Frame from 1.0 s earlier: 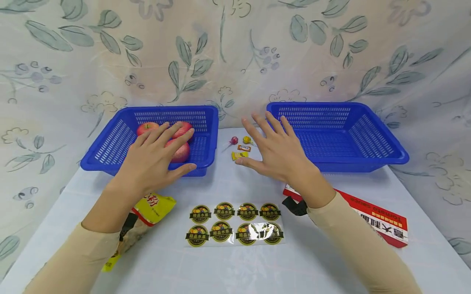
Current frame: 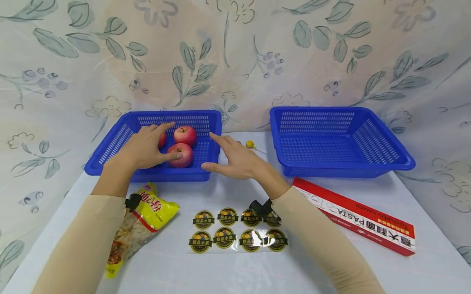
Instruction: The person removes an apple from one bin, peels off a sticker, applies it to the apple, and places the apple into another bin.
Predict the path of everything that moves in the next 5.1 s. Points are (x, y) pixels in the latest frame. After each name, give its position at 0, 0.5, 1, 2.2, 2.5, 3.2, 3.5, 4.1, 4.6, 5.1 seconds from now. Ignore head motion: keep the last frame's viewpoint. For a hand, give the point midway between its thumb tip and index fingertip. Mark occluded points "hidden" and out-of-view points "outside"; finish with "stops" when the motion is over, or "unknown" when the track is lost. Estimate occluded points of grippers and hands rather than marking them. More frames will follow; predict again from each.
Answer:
red apple: (180, 155) (180, 155) (182, 155) (178, 149) (178, 147) (209, 161) (229, 173) (246, 186) stops
left hand: (180, 139) (180, 145) (180, 151) (182, 146) (183, 146) (209, 160) (229, 174) (246, 187) (245, 183) (232, 206)
right hand: (207, 149) (207, 151) (211, 151) (212, 153) (214, 153) (236, 161) (247, 174) (258, 189) (257, 186) (265, 197)

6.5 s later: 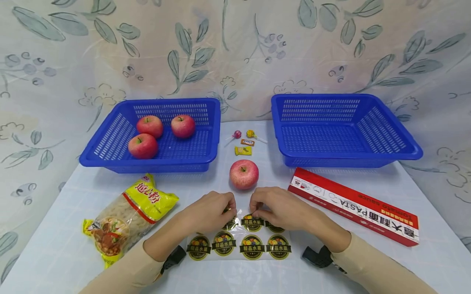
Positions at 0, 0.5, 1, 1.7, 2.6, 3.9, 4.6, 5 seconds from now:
round black and gold sticker: (252, 221) (250, 212) (248, 209) (244, 189) (244, 186) stops
left hand: (235, 213) (233, 214) (241, 213) (238, 194) (236, 188) (239, 183) (238, 185) (236, 187)
right hand: (255, 216) (256, 209) (253, 206) (255, 191) (255, 186) stops

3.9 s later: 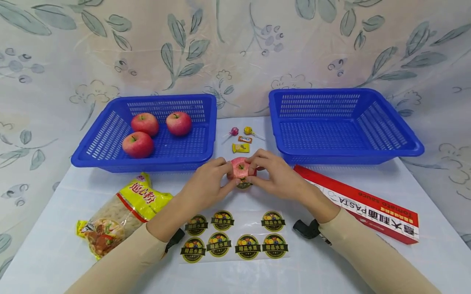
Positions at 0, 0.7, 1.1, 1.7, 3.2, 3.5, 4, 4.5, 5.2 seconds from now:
red apple: (241, 171) (241, 172) (241, 172) (241, 172) (283, 163) (298, 136) (301, 105) (296, 108) (294, 119)
round black and gold sticker: (243, 183) (242, 183) (242, 183) (243, 182) (286, 177) (301, 148) (302, 112) (297, 114) (294, 123)
left hand: (236, 182) (235, 185) (233, 186) (234, 186) (259, 157) (271, 151) (279, 141) (279, 137) (278, 137)
right hand: (250, 179) (253, 181) (253, 182) (252, 181) (282, 166) (298, 139) (301, 106) (297, 109) (297, 118)

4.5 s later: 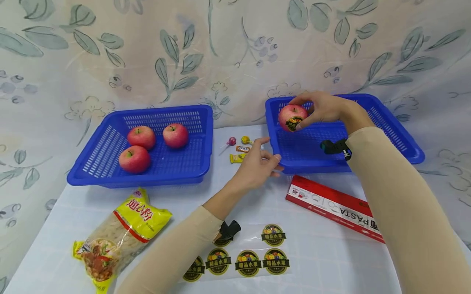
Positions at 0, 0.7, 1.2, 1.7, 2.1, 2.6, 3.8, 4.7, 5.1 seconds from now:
red apple: (293, 118) (291, 128) stops
round black and gold sticker: (294, 123) (291, 132) (290, 136) stops
left hand: (277, 147) (276, 147) (263, 152) (230, 155) (187, 148) (154, 138) (172, 130) stops
right hand: (294, 117) (294, 125) (296, 122) (278, 124) (249, 139) (206, 149) (204, 145) stops

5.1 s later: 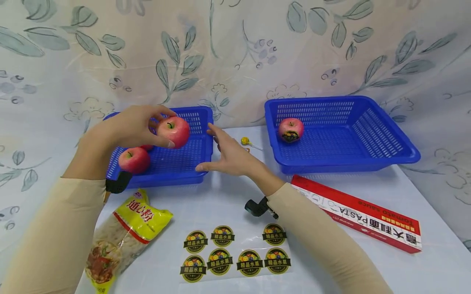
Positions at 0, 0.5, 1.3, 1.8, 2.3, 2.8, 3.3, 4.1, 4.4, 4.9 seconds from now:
red apple: (173, 132) (192, 152) (233, 179) (244, 187) stops
round black and gold sticker: (274, 234) (274, 234) (274, 234) (274, 234) (274, 234) (274, 234) (274, 234) (273, 233) (272, 227) (271, 223)
left hand: (176, 132) (192, 149) (231, 181) (242, 189) (244, 188) (233, 203) (251, 233) (254, 235) (255, 233) (260, 222)
right hand: (205, 144) (220, 149) (244, 179) (253, 187) (259, 187) (272, 194) (281, 217) (280, 226) (278, 221) (277, 217)

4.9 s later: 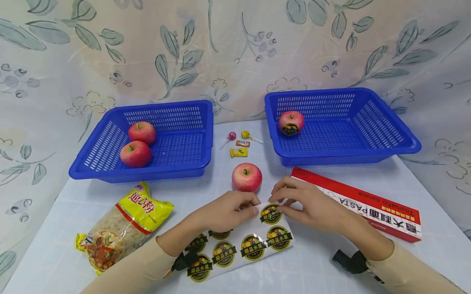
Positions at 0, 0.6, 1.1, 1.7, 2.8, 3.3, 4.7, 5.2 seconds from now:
round black and gold sticker: (271, 215) (269, 214) (264, 204) (254, 207) (249, 193) (249, 191) stops
clear sticker sheet: (235, 238) (234, 238) (227, 245) (231, 245) stops
left hand: (260, 214) (258, 211) (249, 216) (245, 210) (241, 198) (240, 194) stops
right hand: (277, 208) (275, 212) (275, 204) (260, 203) (258, 191) (258, 188) (256, 183) (255, 185)

